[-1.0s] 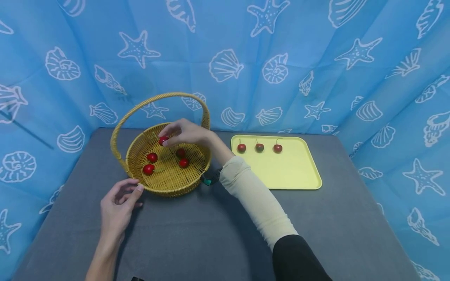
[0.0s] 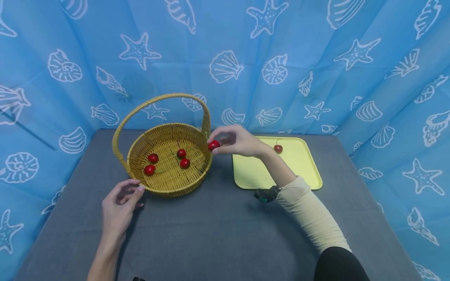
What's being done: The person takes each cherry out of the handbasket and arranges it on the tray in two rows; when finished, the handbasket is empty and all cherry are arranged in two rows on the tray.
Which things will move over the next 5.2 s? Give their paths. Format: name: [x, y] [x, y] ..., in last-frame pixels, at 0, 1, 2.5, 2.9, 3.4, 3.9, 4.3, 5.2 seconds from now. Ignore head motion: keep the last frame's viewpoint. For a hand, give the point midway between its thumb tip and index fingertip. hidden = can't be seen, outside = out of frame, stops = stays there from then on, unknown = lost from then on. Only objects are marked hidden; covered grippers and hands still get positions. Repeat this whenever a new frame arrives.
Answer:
red cherry: [214, 145] [282, 143] [292, 148] stops
right hand: [216, 149] [285, 144] [295, 147] [296, 143] [280, 140] [256, 143] [235, 145] [182, 141]

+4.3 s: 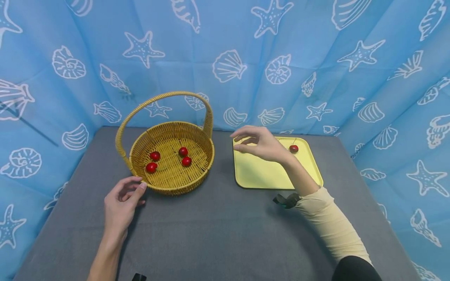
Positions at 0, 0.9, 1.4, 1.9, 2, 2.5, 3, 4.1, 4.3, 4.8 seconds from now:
red cherry: [155, 156] [155, 156] [155, 156] [155, 156] [155, 156] [154, 155] [155, 158] [172, 141] [180, 140] [219, 138]
right hand: [237, 144] [184, 139] [164, 137] [155, 139] [154, 141] [158, 154] [158, 159] [173, 142] [182, 142] [221, 143]

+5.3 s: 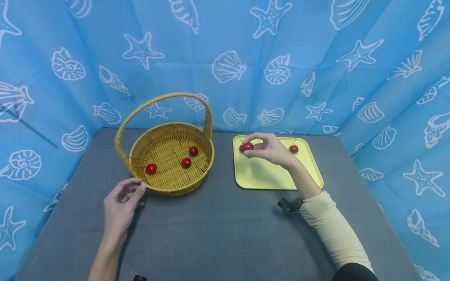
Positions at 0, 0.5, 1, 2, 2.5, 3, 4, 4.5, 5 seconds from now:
red cherry: [247, 148] [247, 160] [245, 168] stops
right hand: [248, 149] [250, 162] [249, 170] [249, 163] [228, 156] [201, 152] [153, 139] [150, 152] [154, 168]

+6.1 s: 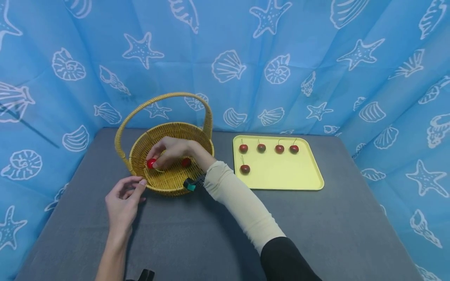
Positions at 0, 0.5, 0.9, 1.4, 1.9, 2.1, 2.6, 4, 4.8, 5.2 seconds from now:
red cherry: [152, 163] [168, 152] [193, 146] [229, 141] [253, 148] [259, 154] [264, 166] stops
right hand: [156, 164] [171, 153] [196, 147] [231, 144] [257, 148] [262, 156] [266, 168] [264, 161] [228, 148] [202, 146]

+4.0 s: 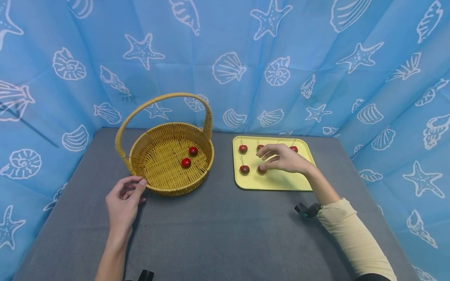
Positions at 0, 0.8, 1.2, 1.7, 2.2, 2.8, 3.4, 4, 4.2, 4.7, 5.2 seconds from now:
red cherry: [193, 151] [193, 151] [193, 151] [193, 151] [186, 153] [182, 152] [179, 154] [176, 146] [179, 142] [206, 134] [246, 137]
right hand: [264, 162] [228, 149] [202, 147] [181, 143] [178, 147] [178, 147] [182, 154] [178, 147] [181, 143] [209, 135] [248, 138]

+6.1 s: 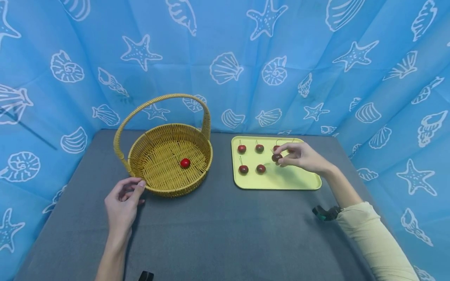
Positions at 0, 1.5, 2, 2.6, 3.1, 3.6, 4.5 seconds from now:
red cherry: [277, 158] [281, 169] stops
right hand: [281, 159] [285, 170] [282, 164] [251, 154] [218, 150] [191, 151] [168, 154]

